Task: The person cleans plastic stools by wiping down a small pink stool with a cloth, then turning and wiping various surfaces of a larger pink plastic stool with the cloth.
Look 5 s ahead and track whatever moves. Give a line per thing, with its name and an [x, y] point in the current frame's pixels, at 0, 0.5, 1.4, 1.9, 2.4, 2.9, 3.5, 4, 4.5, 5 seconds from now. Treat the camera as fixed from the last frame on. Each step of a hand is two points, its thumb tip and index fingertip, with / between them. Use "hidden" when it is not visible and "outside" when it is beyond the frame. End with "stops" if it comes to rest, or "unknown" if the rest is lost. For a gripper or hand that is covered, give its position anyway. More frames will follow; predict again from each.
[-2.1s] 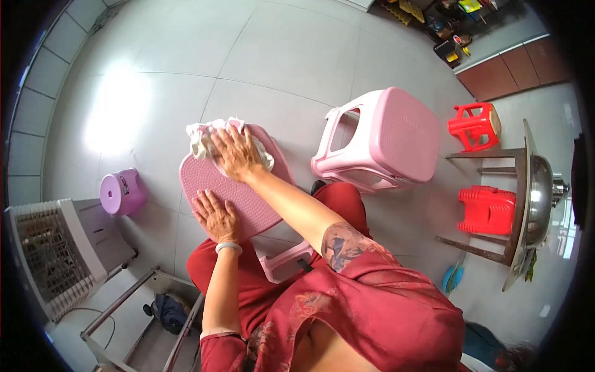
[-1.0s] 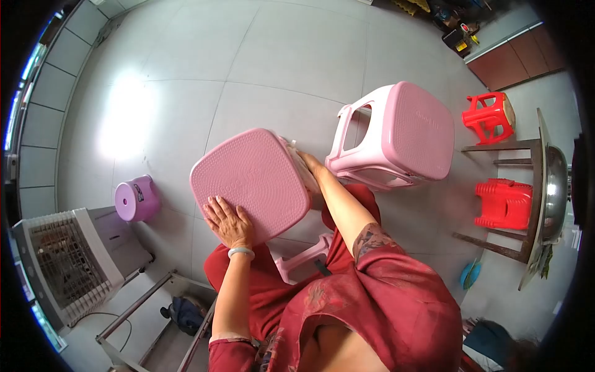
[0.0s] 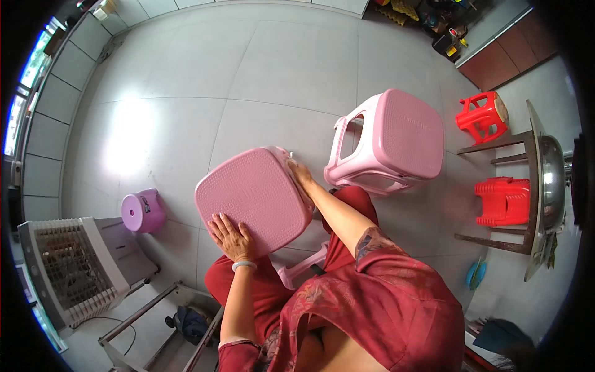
white cleaning cloth: [292, 167] [314, 217] [415, 190] [478, 189] [508, 188] [522, 104] [522, 139] [495, 196] [489, 163] [500, 46]
pink plastic stool: [253, 200] [265, 225] [348, 155] [467, 134] [497, 148] [496, 142] [497, 144] [499, 140] [491, 137] [479, 157]
left hand: [240, 223]/[220, 214] [253, 266]/[230, 261] [190, 319]/[182, 281] [369, 207]/[374, 188] [474, 170]/[468, 124] [473, 174]/[476, 133] [475, 176]/[482, 134] [452, 136]/[426, 109] [428, 135]/[432, 126] [447, 173]/[437, 184]
right hand: [287, 160]/[288, 162] [301, 201]/[296, 198] [421, 195]/[399, 177] [487, 183]/[473, 182] [514, 191]/[506, 186] [519, 121]/[527, 111] [511, 163]/[523, 149] [466, 229]/[472, 215] [464, 196]/[466, 179] [462, 23]/[459, 23]

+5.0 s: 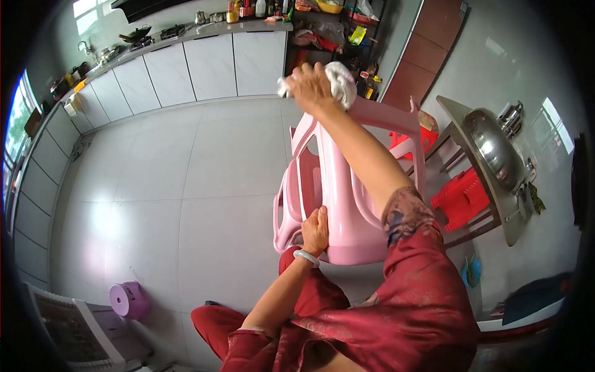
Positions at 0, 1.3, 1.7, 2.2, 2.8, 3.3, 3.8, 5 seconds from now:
white cleaning cloth: [337, 84] [416, 122] [407, 127] [359, 110] [417, 176] [370, 230] [423, 205] [365, 168]
pink plastic stool: [351, 181] [364, 184] [361, 183] [358, 179] [359, 177] [364, 177] [364, 189] [369, 173]
left hand: [322, 207]/[324, 218] [305, 196]/[315, 213] [303, 197]/[314, 209] [307, 199]/[316, 208] [306, 200]/[316, 208] [306, 202]/[310, 210] [307, 199]/[309, 217] [326, 202]/[332, 217]
right hand: [295, 90]/[297, 90] [419, 126]/[426, 119] [410, 142]/[411, 131] [351, 133]/[347, 120] [417, 183]/[423, 172] [352, 259]/[348, 246] [431, 218]/[435, 209] [369, 193]/[372, 168]

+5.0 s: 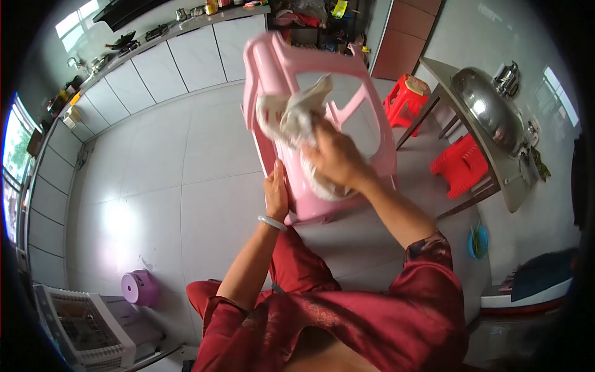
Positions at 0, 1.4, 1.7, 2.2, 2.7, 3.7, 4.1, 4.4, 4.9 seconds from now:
white cleaning cloth: [297, 121] [253, 148] [274, 72] [382, 71] [366, 130] [266, 100] [317, 176] [378, 146] [390, 180]
pink plastic stool: [321, 130] [306, 141] [317, 145] [328, 149] [322, 139] [316, 136] [317, 135] [319, 140] [322, 142]
left hand: [278, 162]/[289, 177] [267, 159]/[280, 162] [269, 157]/[283, 173] [278, 156]/[290, 173] [267, 143]/[280, 149] [261, 144]/[271, 150] [258, 140]/[274, 147] [264, 139]/[278, 146] [258, 135]/[256, 137]
right hand: [305, 145]/[306, 121] [267, 150]/[253, 139] [292, 84]/[283, 68] [390, 63]/[398, 62] [376, 133]/[376, 119] [256, 128]/[246, 117] [326, 205]/[313, 194] [389, 150]/[390, 135] [393, 164]/[386, 157]

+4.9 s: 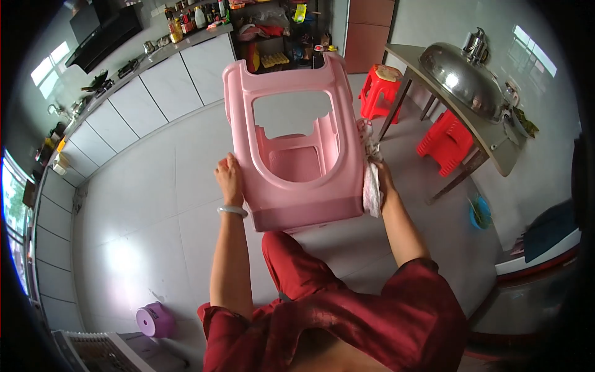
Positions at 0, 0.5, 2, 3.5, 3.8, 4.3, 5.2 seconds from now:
white cleaning cloth: [371, 172] [359, 156] [244, 81] [325, 92] [265, 74] [355, 74] [269, 179]
left hand: [234, 154]/[233, 156] [319, 158]/[309, 164] [268, 173]/[280, 191] [246, 167]/[258, 183] [248, 167]/[262, 183] [246, 166]/[262, 174] [260, 176]/[259, 172]
right hand: [370, 156]/[363, 150] [357, 156]/[358, 144] [251, 75]/[254, 62] [332, 77]/[335, 65] [279, 74]/[270, 66] [351, 64]/[353, 60] [276, 208]/[263, 196]

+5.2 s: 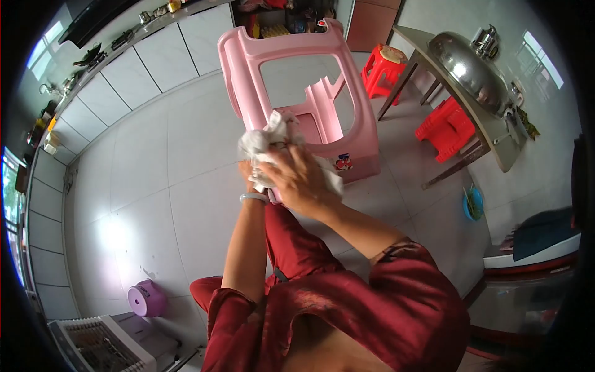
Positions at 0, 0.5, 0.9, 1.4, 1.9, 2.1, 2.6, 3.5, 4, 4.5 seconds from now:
white cleaning cloth: [274, 149] [363, 149] [320, 207] [301, 219] [276, 209] [277, 213] [270, 217] [268, 215] [303, 154] [321, 147]
pink plastic stool: [299, 112] [293, 115] [294, 120] [270, 128] [185, 176] [187, 192] [216, 214] [214, 239] stops
pink plastic stool: [305, 128] [305, 128] [305, 128] [305, 128] [305, 128] [305, 128] [305, 128] [305, 128] [305, 128] [272, 131]
left hand: [260, 146]/[259, 143] [252, 135]/[266, 138] [254, 153]/[271, 154] [226, 160]/[243, 155] [146, 211]/[155, 194] [155, 225]/[161, 209] [199, 253]/[204, 246] [233, 263]/[241, 263] [239, 174]/[242, 175] [249, 157]/[253, 164]
right hand: [280, 182]/[267, 167] [360, 169]/[369, 156] [347, 177]/[334, 170] [308, 183]/[291, 185] [275, 208]/[274, 196] [279, 212]/[279, 198] [273, 213]/[269, 203] [268, 213]/[267, 202] [312, 153]/[312, 149] [329, 137]/[323, 135]

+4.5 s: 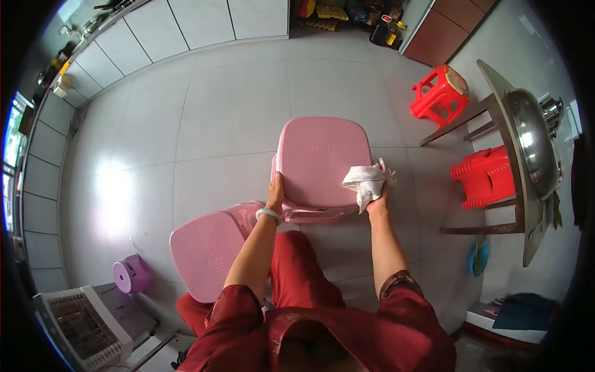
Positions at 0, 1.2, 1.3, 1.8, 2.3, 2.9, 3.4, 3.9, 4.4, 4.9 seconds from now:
white cleaning cloth: [367, 182] [399, 188] [405, 195] [471, 197] [444, 284] [302, 305] [295, 302] [168, 259] [166, 259] [181, 360]
pink plastic stool: [323, 166] [334, 162] [336, 163] [347, 134] [220, 217] [178, 263] [167, 270] [160, 272] stops
left hand: [277, 172]/[280, 176] [275, 153]/[289, 158] [276, 151]/[291, 155] [222, 141]/[257, 122] [93, 305]/[100, 281] [156, 329]/[162, 315] [145, 334]/[139, 315] [149, 336]/[127, 316] [148, 335]/[129, 315] [141, 332]/[130, 313]
right hand: [381, 174]/[374, 168] [391, 164]/[390, 156] [392, 170]/[390, 168] [463, 177]/[458, 168] [445, 266]/[442, 255] [277, 285]/[277, 282] [274, 303]/[271, 284] [160, 258]/[148, 231] [156, 254]/[149, 232] outside/[190, 365]

